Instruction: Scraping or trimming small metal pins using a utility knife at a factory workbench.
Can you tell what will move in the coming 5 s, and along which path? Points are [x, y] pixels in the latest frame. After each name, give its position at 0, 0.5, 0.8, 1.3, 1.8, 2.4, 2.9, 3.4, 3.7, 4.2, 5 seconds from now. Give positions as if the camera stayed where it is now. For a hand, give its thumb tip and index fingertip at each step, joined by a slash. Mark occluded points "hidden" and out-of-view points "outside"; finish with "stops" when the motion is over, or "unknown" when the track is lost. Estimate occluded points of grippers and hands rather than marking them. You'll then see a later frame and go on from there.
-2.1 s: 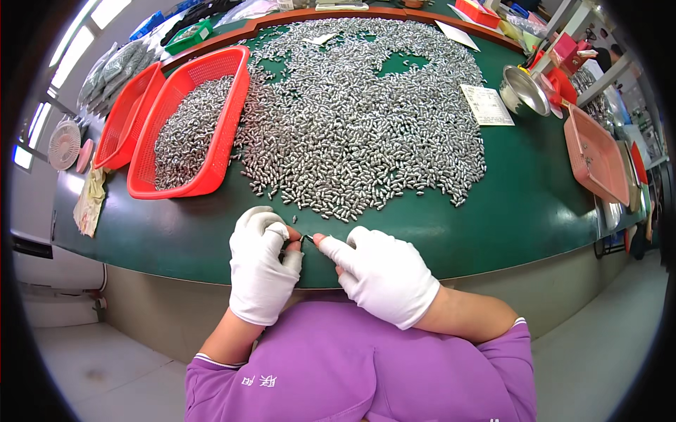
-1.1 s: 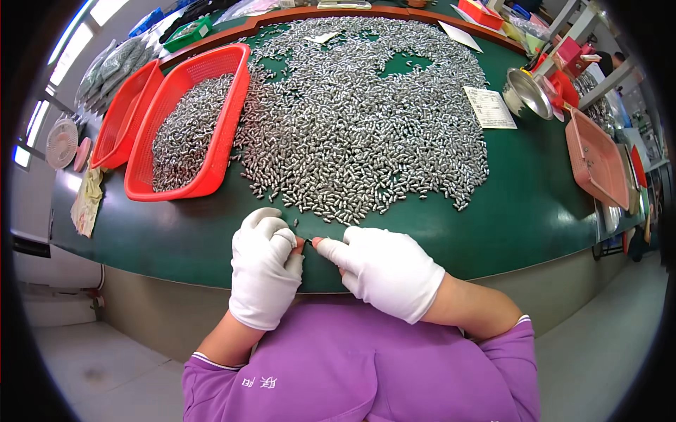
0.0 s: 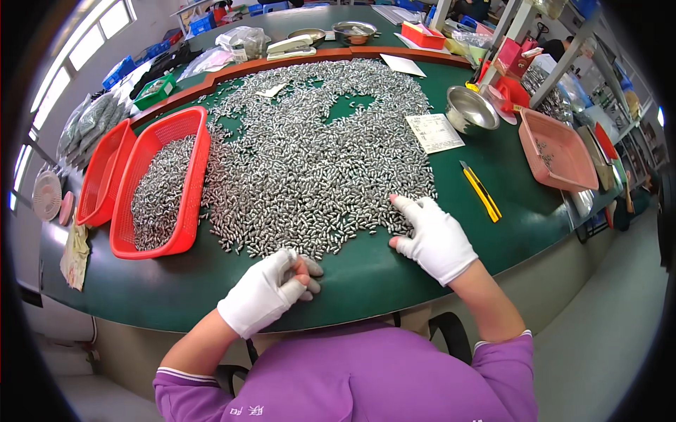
left hand: [306, 280]/[307, 278] [324, 234]/[321, 232] [244, 184]/[247, 186] [228, 181]/[229, 180] [223, 179]/[223, 178] [243, 188]/[241, 182] [250, 193]/[250, 185] [266, 211]/[273, 201] [263, 208]/[264, 204] [269, 211]/[273, 208] [266, 216]/[271, 212]
right hand: [393, 242]/[396, 199] [343, 197]/[336, 168] [337, 295]/[324, 270] [298, 210]/[307, 191] [272, 250]/[272, 245] [289, 215]/[292, 210] [289, 178]/[291, 171] [275, 212]/[272, 199] [275, 207]/[268, 196] [277, 214]/[269, 202] [278, 213]/[266, 206]

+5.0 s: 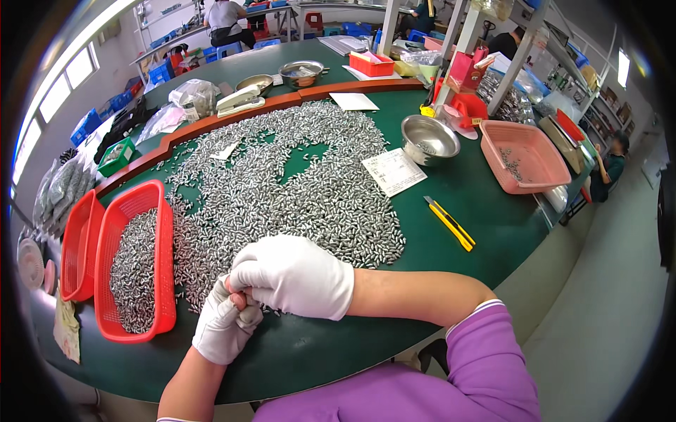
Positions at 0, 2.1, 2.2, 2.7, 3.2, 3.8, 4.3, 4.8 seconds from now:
yellow utility knife: [451, 224] [451, 224] [451, 224] [444, 221] [341, 346] [304, 345] [278, 353] [274, 357]
small silver metal pin: hidden [241, 282] [245, 285] [276, 315] [260, 352] stops
left hand: [236, 297]/[242, 289] [231, 285]/[241, 277] [237, 289]/[244, 281] [276, 322]/[271, 312] [257, 356]/[251, 349] [254, 356]/[251, 348] [256, 359]/[250, 355] [256, 358]/[249, 356]
right hand: [248, 292]/[235, 289] [261, 252]/[254, 238] [289, 227]/[282, 207] [445, 235]/[452, 215] [365, 350]/[352, 334] [325, 357]/[314, 336] [298, 360]/[278, 344] [291, 359]/[282, 351]

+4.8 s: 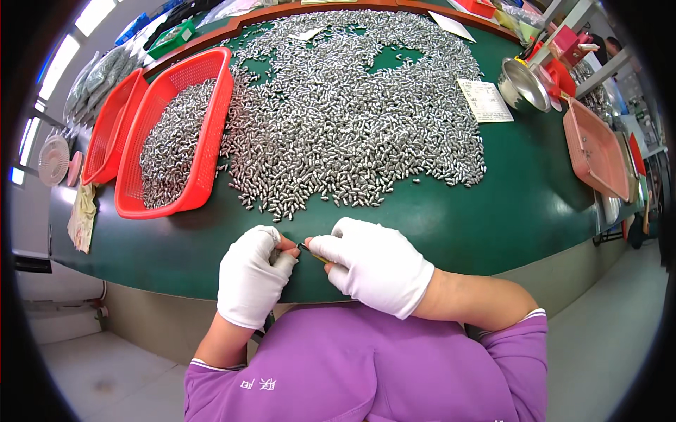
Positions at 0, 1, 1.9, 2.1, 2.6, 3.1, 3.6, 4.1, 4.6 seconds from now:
yellow utility knife: [317, 256] [504, 133] [515, 151] stops
left hand: [290, 255]/[284, 251] [306, 180]/[306, 166] [299, 187]/[299, 178] [294, 179]/[298, 171] [298, 183]/[297, 178] [298, 167]/[308, 168] [298, 160]/[308, 165] [307, 176]/[318, 166] [307, 172]/[315, 171]
right hand: [333, 263]/[326, 252] [498, 139]/[501, 126] [330, 144]/[333, 139] [325, 144]/[321, 135] [309, 180]/[303, 168] [325, 162]/[321, 150] [347, 146]/[352, 139] [320, 167]/[317, 159] [323, 164]/[317, 149]

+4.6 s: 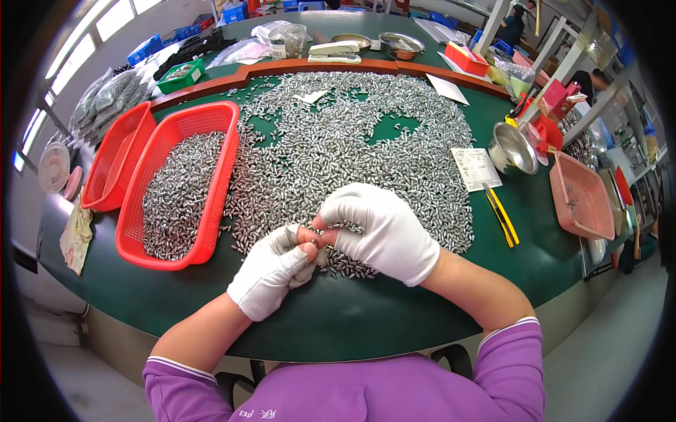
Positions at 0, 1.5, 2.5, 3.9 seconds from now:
yellow utility knife: [502, 216] [502, 216] [502, 216] [511, 199]
left hand: [310, 244]/[317, 242] [309, 244]/[322, 234] [313, 249]/[316, 243] [169, 200]/[167, 195]
right hand: [325, 237]/[321, 224] [355, 225]/[358, 209] [326, 235]/[321, 223] [505, 212]/[512, 200]

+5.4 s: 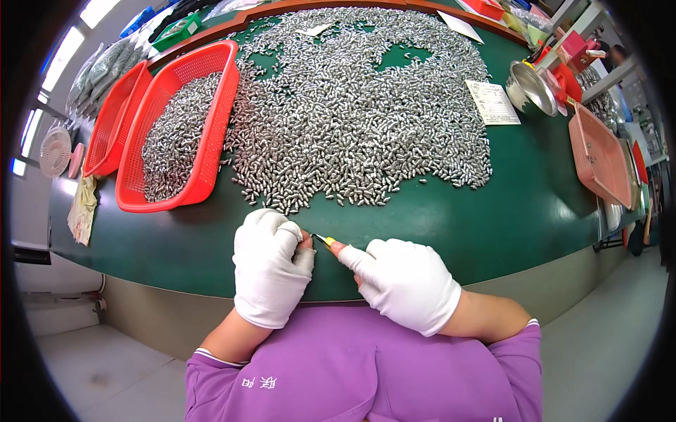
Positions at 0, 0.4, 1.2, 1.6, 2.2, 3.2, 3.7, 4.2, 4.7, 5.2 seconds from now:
yellow utility knife: [332, 244] [330, 243] [498, 152] [502, 154] [507, 158] stops
left hand: [300, 244]/[297, 241] [302, 243]/[298, 241] [290, 225]/[288, 221] [317, 153]/[319, 147] [325, 172]/[331, 154] [342, 183]/[350, 191] [343, 193]/[351, 190] [346, 194]/[351, 193] [341, 182]/[348, 194] [337, 184]/[344, 191]
right hand: [363, 275]/[339, 245] [364, 276]/[339, 246] [496, 174]/[498, 135] [469, 150]/[469, 128] [388, 150]/[388, 144] [397, 150]/[399, 141] [353, 200]/[355, 186] [353, 202]/[342, 184] [388, 159]/[386, 139] [354, 199]/[353, 180]

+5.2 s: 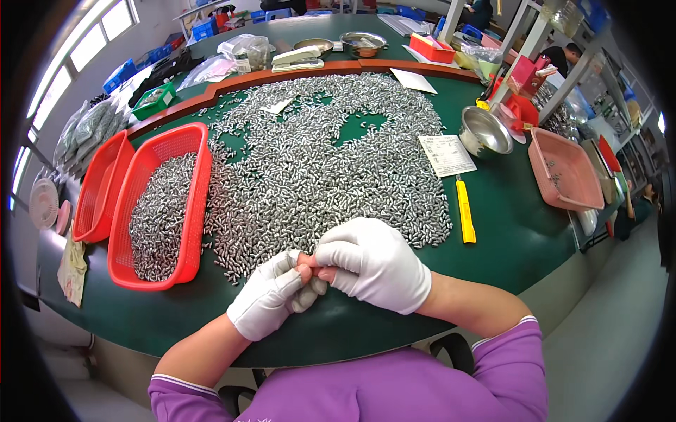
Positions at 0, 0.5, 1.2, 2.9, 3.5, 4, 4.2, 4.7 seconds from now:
yellow utility knife: [465, 209] [465, 209] [465, 209] [356, 317] [334, 308] [296, 316] [292, 315] [303, 324]
small silver metal pin: hidden hidden [307, 266] [290, 312] stops
left hand: [305, 265]/[314, 269] [302, 265]/[311, 267] [297, 266]/[306, 266] [285, 312]/[279, 316] [280, 316]/[273, 316] stops
right hand: [322, 277]/[319, 261] [321, 280]/[315, 261] [321, 274]/[318, 259] [379, 329]/[357, 309] [349, 317]/[338, 295] [319, 332]/[305, 313] [315, 331]/[302, 313] [311, 330]/[298, 315]

